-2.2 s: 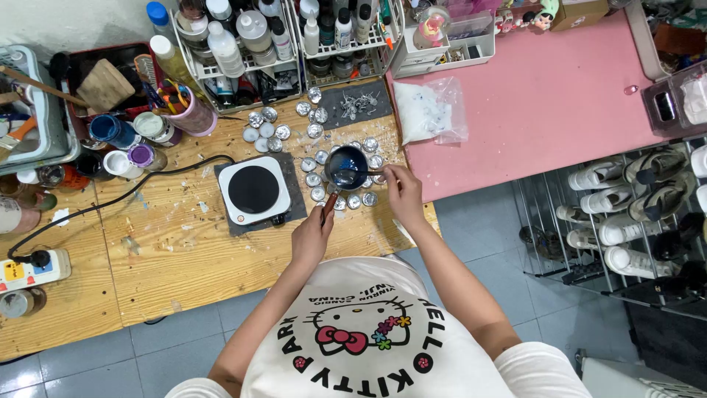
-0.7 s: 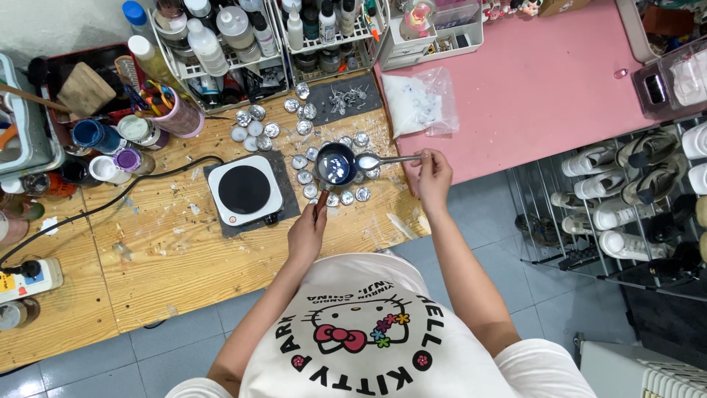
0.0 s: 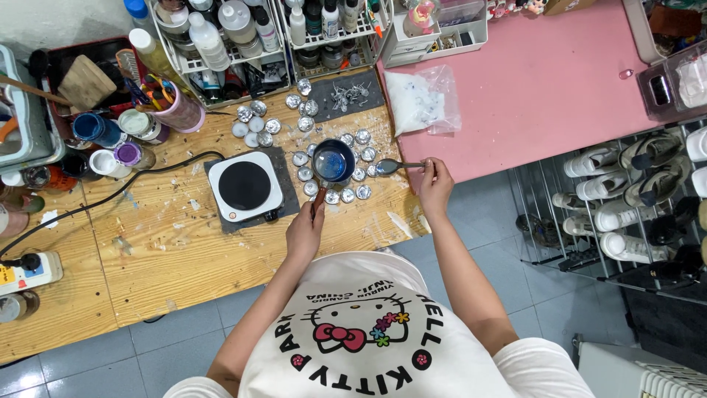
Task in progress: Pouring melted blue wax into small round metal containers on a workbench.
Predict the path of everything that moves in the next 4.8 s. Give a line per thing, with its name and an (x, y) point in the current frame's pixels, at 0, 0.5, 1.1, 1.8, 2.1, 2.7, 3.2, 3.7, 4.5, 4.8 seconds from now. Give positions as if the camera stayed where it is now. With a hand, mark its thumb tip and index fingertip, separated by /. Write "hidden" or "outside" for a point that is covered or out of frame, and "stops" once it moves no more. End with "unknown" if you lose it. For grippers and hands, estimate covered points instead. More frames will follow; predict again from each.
small dark saucepan with wooden handle: (333, 161) (333, 161) (337, 162) (286, 164) (271, 164) (272, 154) (277, 153) (283, 156) (284, 171) (282, 172)
metal spoon: (402, 165) (400, 164) (365, 170) (300, 191) stops
left hand: (323, 208)/(318, 212) (323, 208)/(318, 211) (324, 210)/(322, 211) (286, 220)/(293, 221) (277, 219)/(283, 221) (278, 209)/(283, 209) (282, 207)/(288, 209) (285, 212)/(291, 214) (287, 228)/(294, 229) (287, 229)/(293, 230)
right hand: (429, 162)/(425, 160) (424, 163)/(421, 161) (387, 175)/(379, 170) (332, 215)/(323, 187) (367, 119)/(366, 109) (375, 87)/(370, 86) (375, 82)/(376, 88) (382, 136)/(381, 133) (371, 136)/(375, 133) (375, 133)/(375, 133)

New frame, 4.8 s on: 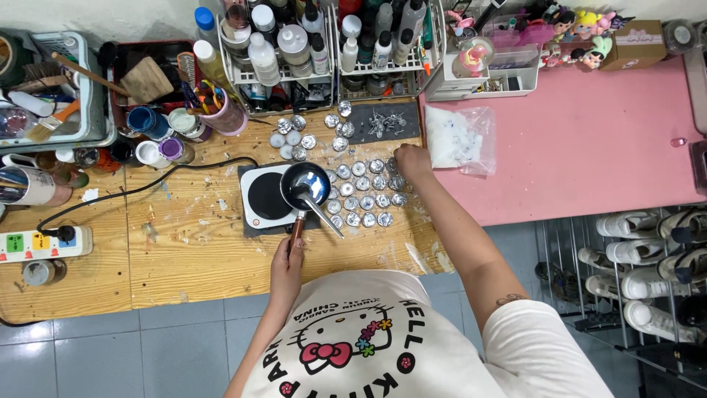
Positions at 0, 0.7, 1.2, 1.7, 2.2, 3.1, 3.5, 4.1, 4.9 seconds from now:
small dark saucepan with wooden handle: (305, 186) (307, 183) (302, 176) (303, 169) (304, 171) (301, 173) stops
left hand: (300, 242)/(305, 244) (302, 239)/(307, 242) (297, 232)/(303, 233) (300, 225)/(305, 226) (299, 227)/(306, 229) (297, 228)/(304, 231) (297, 230)/(303, 231) (296, 227)/(301, 228) (294, 225)/(300, 227)
right hand: (401, 160)/(402, 159) (397, 159)/(401, 157) (394, 113)/(395, 106) (391, 107)/(393, 103) (388, 112)/(390, 110) (380, 115)/(379, 104) (380, 111)/(383, 103) (374, 109)/(376, 104) (379, 106)/(379, 103)

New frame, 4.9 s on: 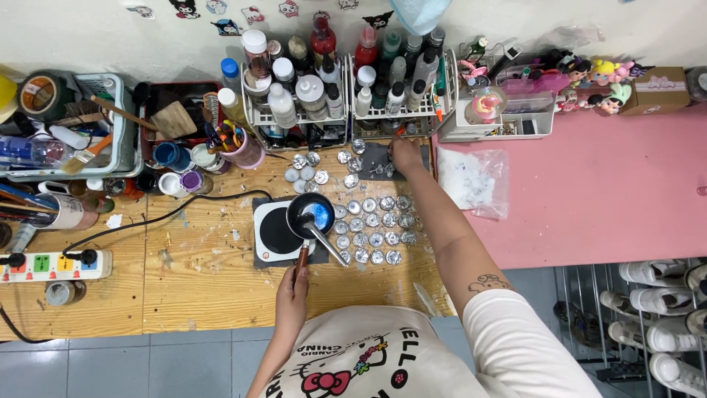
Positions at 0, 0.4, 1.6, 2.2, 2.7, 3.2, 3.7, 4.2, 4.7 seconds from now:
small dark saucepan with wooden handle: (310, 216) (309, 215) (316, 217) (319, 219) (315, 218) (316, 222) (318, 225) (315, 229) (312, 229)
left hand: (304, 272)/(310, 273) (305, 271)/(310, 273) (308, 273)/(314, 275) (310, 275)/(315, 276) (305, 275)/(311, 276) (305, 280)/(310, 280) (306, 283)/(312, 284) (304, 288)/(310, 288) (303, 289)/(308, 289)
right hand: (393, 149)/(393, 147) (395, 155)/(396, 149) (411, 178)/(409, 174) (411, 176)/(411, 166) (417, 185)/(418, 181) (420, 180)/(420, 172) (417, 224)/(417, 220) (415, 225)/(416, 222) (411, 221)/(413, 219)

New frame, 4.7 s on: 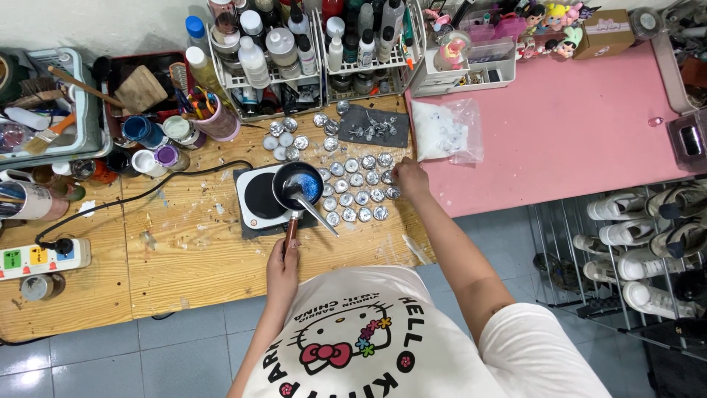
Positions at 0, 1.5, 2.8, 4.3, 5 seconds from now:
small dark saucepan with wooden handle: (297, 186) (298, 178) (306, 187) (254, 195) (276, 185)
small round metal tealight cup: (300, 143) (300, 143) (300, 143) (302, 142) (335, 156)
left hand: (294, 244)/(300, 245) (297, 233)/(302, 234) (301, 244)/(305, 244) (263, 252)/(271, 253) (277, 243)/(284, 245)
right hand: (394, 176)/(395, 174) (395, 116)/(397, 116) (395, 194)/(397, 193) (305, 151)/(306, 135) (337, 168)/(341, 149)

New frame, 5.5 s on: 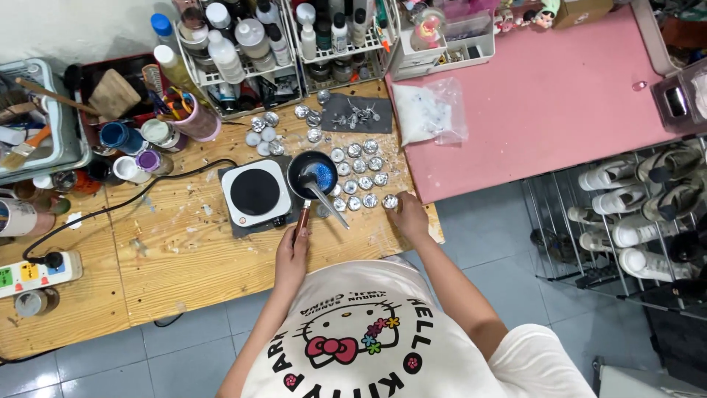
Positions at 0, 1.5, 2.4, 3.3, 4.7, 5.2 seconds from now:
small dark saucepan with wooden handle: (312, 175) (369, 181) (368, 187) (356, 186) (364, 189) (363, 191)
metal spoon: (326, 202) (389, 188) (392, 190) (426, 193) (381, 193) (397, 187)
left hand: (304, 231)/(310, 235) (359, 236)/(357, 233) (360, 240)/(355, 239) (350, 235)/(345, 235) (357, 240)/(350, 241) (354, 240)/(349, 240)
right hand: (387, 209)/(397, 198) (408, 202)/(407, 196) (424, 182)/(416, 183) (459, 182)/(451, 186) (407, 189)/(403, 187) (432, 175)/(424, 179)

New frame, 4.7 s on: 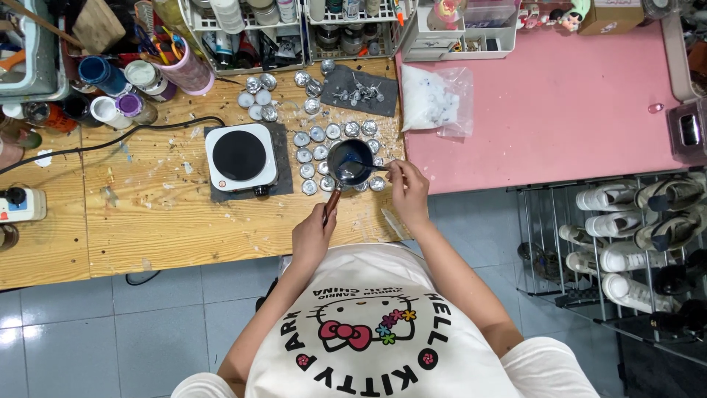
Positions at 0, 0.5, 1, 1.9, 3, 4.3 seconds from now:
small dark saucepan with wooden handle: (350, 161) (348, 163) (335, 159) (332, 162) (332, 164) (317, 165)
metal spoon: (367, 167) (385, 164) (406, 177) (397, 180) (354, 167) (401, 173)
left hand: (335, 212)/(328, 213) (333, 212)/(328, 212) (323, 209)/(317, 209) (321, 211)/(316, 211) (320, 219)/(313, 218) (307, 215)/(305, 217)
right hand: (393, 166)/(389, 163) (422, 156)/(413, 159) (434, 174)/(430, 174) (411, 192)/(409, 188) (390, 156)/(383, 158) (434, 168)/(429, 170)

